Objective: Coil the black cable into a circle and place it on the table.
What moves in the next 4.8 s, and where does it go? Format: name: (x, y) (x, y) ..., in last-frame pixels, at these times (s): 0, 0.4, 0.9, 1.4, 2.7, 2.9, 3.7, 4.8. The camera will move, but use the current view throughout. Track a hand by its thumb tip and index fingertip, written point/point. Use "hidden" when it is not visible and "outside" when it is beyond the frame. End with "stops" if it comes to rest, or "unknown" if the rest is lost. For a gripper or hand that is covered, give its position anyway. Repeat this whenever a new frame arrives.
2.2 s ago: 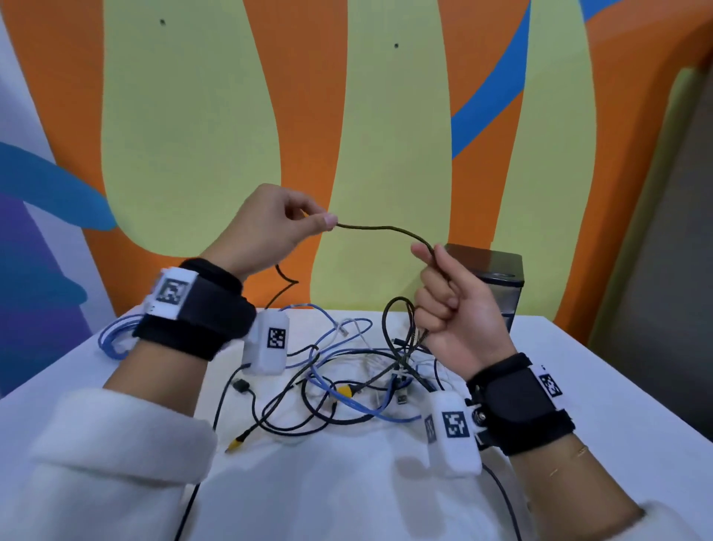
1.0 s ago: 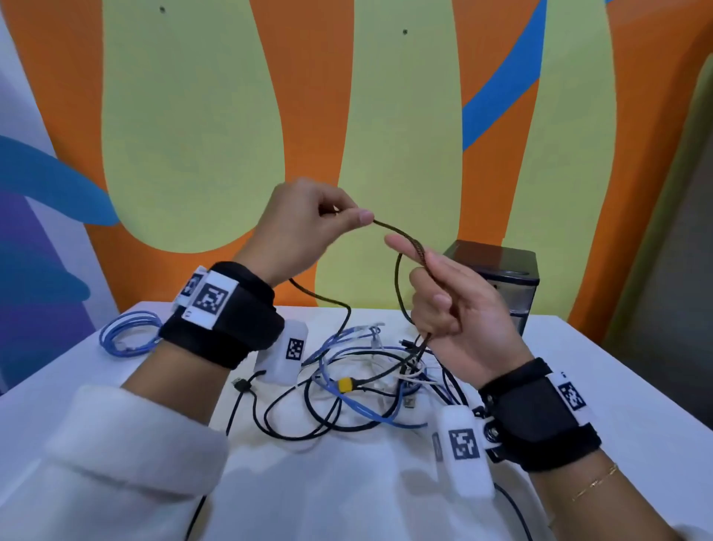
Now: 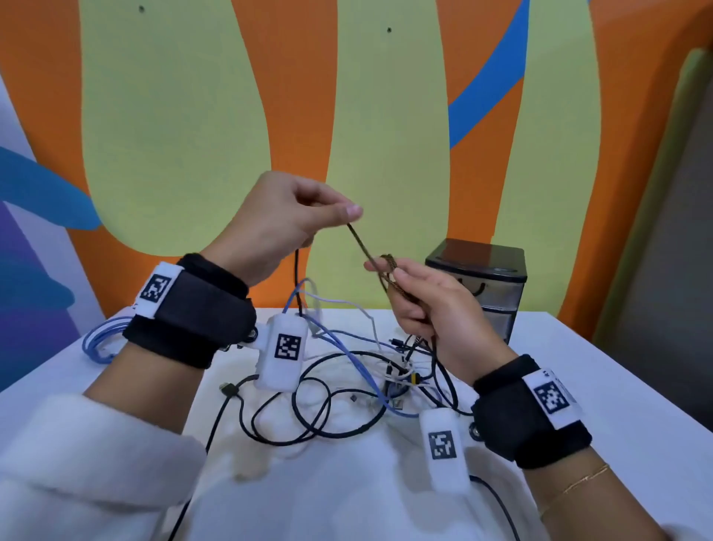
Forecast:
black cable with yellow plugs: (379, 265) (399, 251) (431, 288) (398, 278) (374, 319) (382, 305) (390, 283) (367, 277)
left hand: (358, 209)/(350, 213) (353, 211)/(345, 234) (426, 293)/(408, 301) (376, 234)/(381, 234) (374, 294)/(374, 285) (352, 285)/(357, 281) (351, 293)/(369, 284) (345, 268)/(339, 243)
right hand: (396, 275)/(369, 274) (435, 241)/(392, 229) (434, 257)/(421, 240) (421, 255)/(422, 283) (389, 276)/(375, 309) (405, 275)/(400, 301) (419, 259)/(405, 279) (396, 260)/(399, 301)

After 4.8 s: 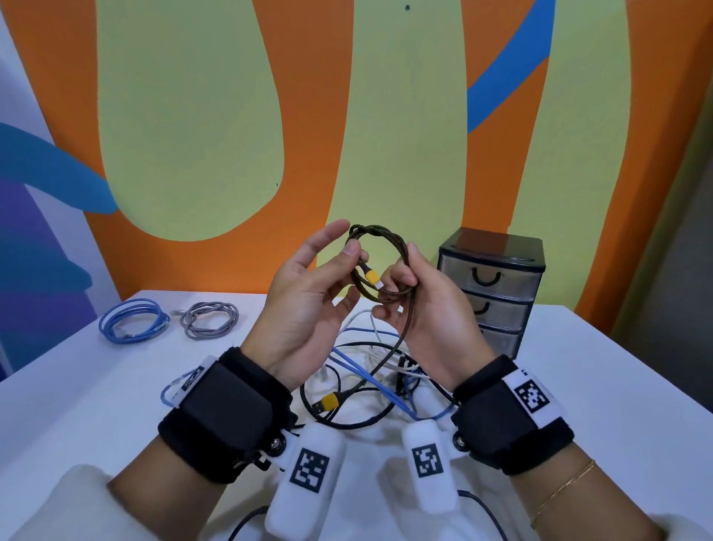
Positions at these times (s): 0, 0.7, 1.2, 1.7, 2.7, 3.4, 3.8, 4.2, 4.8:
black cable with yellow plugs: (380, 262) (452, 250) (426, 255) (413, 272) (387, 283) (375, 283) (361, 256) (332, 245) (106, 365)
long blue network cable: (365, 374) (365, 374) (365, 374) (365, 374) (365, 374) (365, 374) (365, 374) (365, 374) (323, 359)
left hand: (358, 251)/(351, 226) (400, 322)/(397, 322) (371, 275)/(379, 275) (351, 258)/(359, 260) (378, 287)/(351, 252) (367, 265)/(352, 270) (343, 253)/(342, 262) (323, 234)/(291, 223) (105, 349)/(81, 355)
right hand: (410, 245)/(412, 287) (490, 223)/(483, 248) (461, 230)/(456, 258) (454, 240)/(446, 269) (424, 248)/(422, 285) (404, 252)/(393, 262) (377, 282)/(382, 264) (349, 289)/(360, 265) (344, 326)/(328, 318)

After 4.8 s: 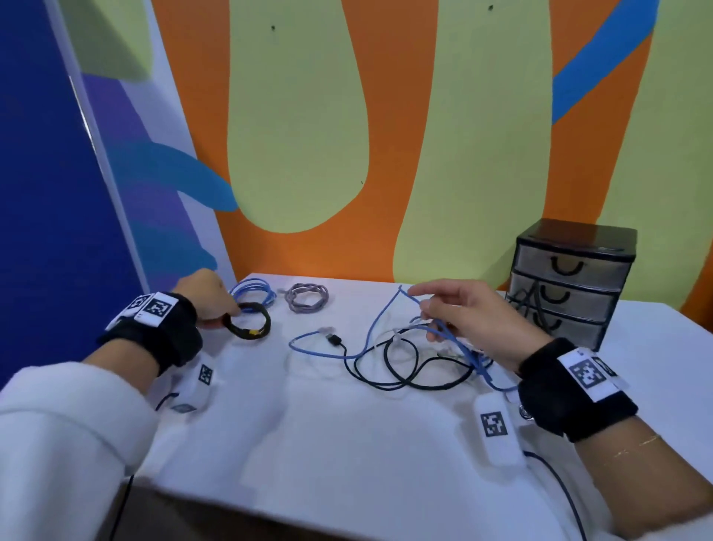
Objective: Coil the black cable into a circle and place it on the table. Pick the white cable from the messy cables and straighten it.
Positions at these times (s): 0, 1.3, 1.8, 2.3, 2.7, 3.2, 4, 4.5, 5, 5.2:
black cable with yellow plugs: (246, 321) (282, 306) stops
white USB cable: (429, 346) (429, 346) (429, 346) (427, 290) (444, 264) (460, 249) (443, 223) (496, 202) (449, 206) (443, 210)
long blue network cable: (412, 321) (426, 234) (441, 237) (452, 245) (453, 274) (410, 339) stops
left hand: (237, 314)/(223, 316) (413, 195)/(406, 213) (404, 236)/(398, 226) (411, 276)/(401, 289) (424, 242)/(431, 251) (454, 277)/(450, 280) (372, 205)/(363, 234) (425, 266)/(409, 290) (332, 180)/(354, 213) (305, 180)/(332, 209)
right hand: (424, 304)/(410, 297) (441, 275)/(433, 276) (477, 255)/(466, 253) (492, 247)/(479, 275) (449, 288)/(443, 292) (485, 250)/(470, 242) (519, 255)/(508, 287) (563, 229)/(536, 234) (563, 231)/(552, 234) (559, 231)/(549, 235)

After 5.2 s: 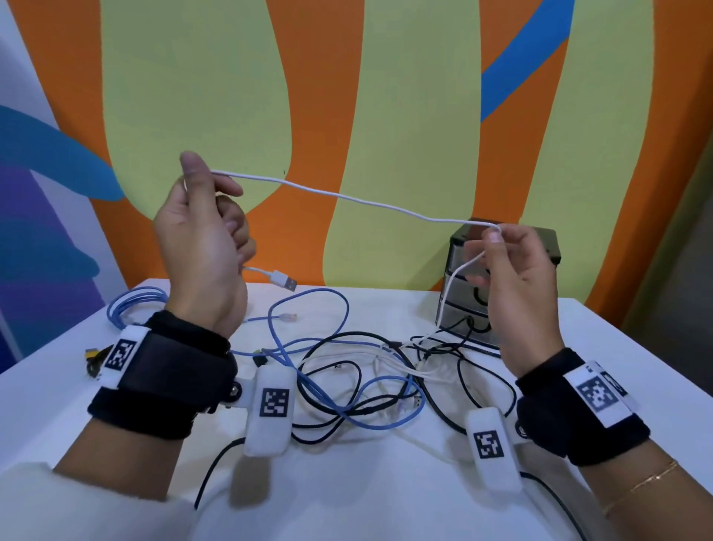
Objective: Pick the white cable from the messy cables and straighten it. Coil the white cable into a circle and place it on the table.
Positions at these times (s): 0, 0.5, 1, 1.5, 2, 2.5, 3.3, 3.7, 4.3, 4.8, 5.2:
white USB cable: (373, 204) (375, 286) (387, 226) (352, 250) (320, 263) (371, 249) (405, 234) (433, 259) (433, 302) (400, 287) (431, 270)
left hand: (192, 159)/(233, 200) (307, 234)/(342, 214) (325, 194)/(339, 223) (251, 175)/(273, 200) (263, 194)/(282, 209) (316, 219)/(334, 216) (335, 235)/(333, 244) (402, 326)/(409, 326) (423, 328)/(410, 339) (369, 257)/(358, 259) (400, 296)/(376, 314)
right hand: (496, 231)/(486, 236) (422, 263)/(407, 265) (431, 277)/(416, 286) (413, 294)/(407, 289) (408, 292)/(375, 299) (386, 308)/(370, 311) (465, 240)/(439, 259) (475, 237)/(437, 224) (430, 270)/(415, 246) (411, 285)/(379, 298) (447, 253)/(411, 237)

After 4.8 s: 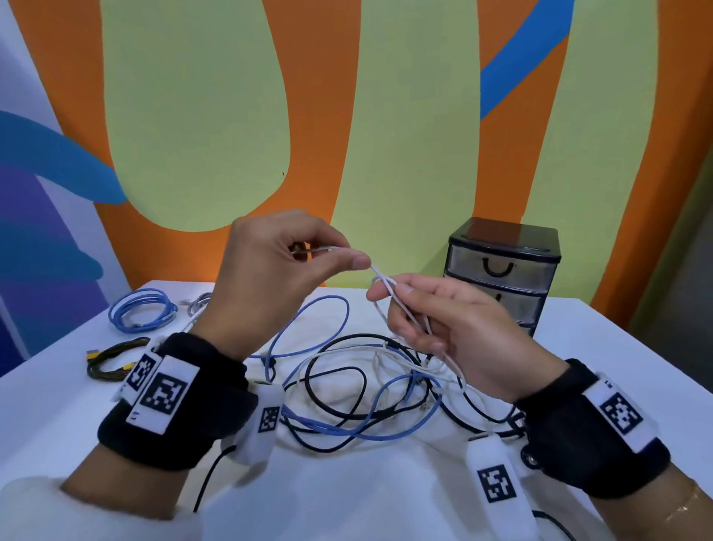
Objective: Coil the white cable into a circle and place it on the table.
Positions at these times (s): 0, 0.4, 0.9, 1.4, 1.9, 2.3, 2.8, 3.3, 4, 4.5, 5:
white USB cable: (390, 288) (422, 271) (394, 288) (391, 287) (393, 289) (404, 292) (404, 303) (398, 282) (396, 277) (391, 292) (400, 271)
left hand: (362, 258)/(350, 260) (394, 297)/(371, 315) (412, 316)/(393, 312) (357, 250)/(357, 253) (372, 273)/(380, 269) (396, 290)/(390, 264) (397, 273)/(397, 262) (313, 234)/(350, 236) (378, 286)/(383, 283) (398, 302)/(400, 277) (370, 258)/(380, 251)
right hand: (405, 286)/(373, 299) (441, 253)/(405, 237) (405, 285)/(378, 286) (413, 283)/(387, 298) (419, 266)/(419, 289) (419, 268)/(414, 287) (413, 276)/(397, 303) (426, 270)/(415, 295) (422, 267)/(409, 289) (418, 272)/(401, 295) (431, 266)/(416, 284)

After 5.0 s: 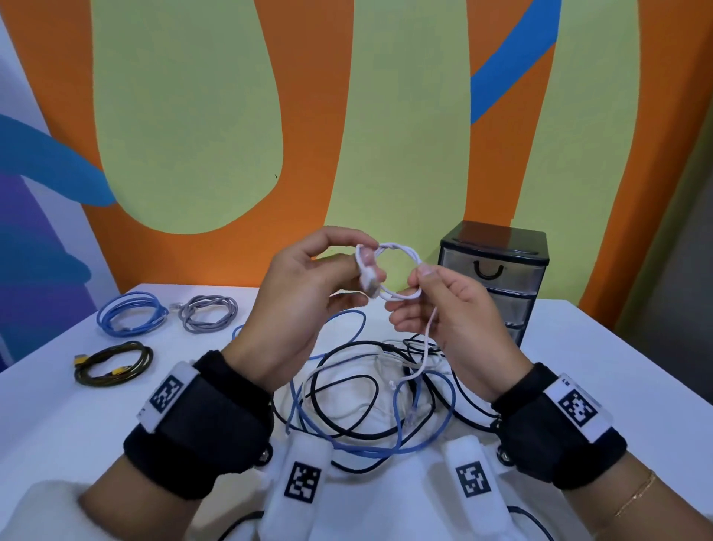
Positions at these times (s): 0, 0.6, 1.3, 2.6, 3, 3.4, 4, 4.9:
white USB cable: (392, 273) (393, 256) (383, 268) (394, 297) (402, 311) (430, 286) (425, 289) (390, 311)
left hand: (363, 261)/(372, 254) (351, 258)/(353, 258) (364, 262)/(354, 238) (373, 287)/(376, 240) (382, 280)/(373, 245) (411, 342)/(399, 324) (389, 270)/(411, 285) (368, 298)/(383, 300)
right hand: (423, 269)/(408, 287) (425, 262)/(404, 274) (403, 286)/(380, 300) (410, 279)/(385, 259) (382, 294)/(375, 293) (453, 251)/(442, 259) (444, 253)/(431, 268) (398, 281)/(383, 281)

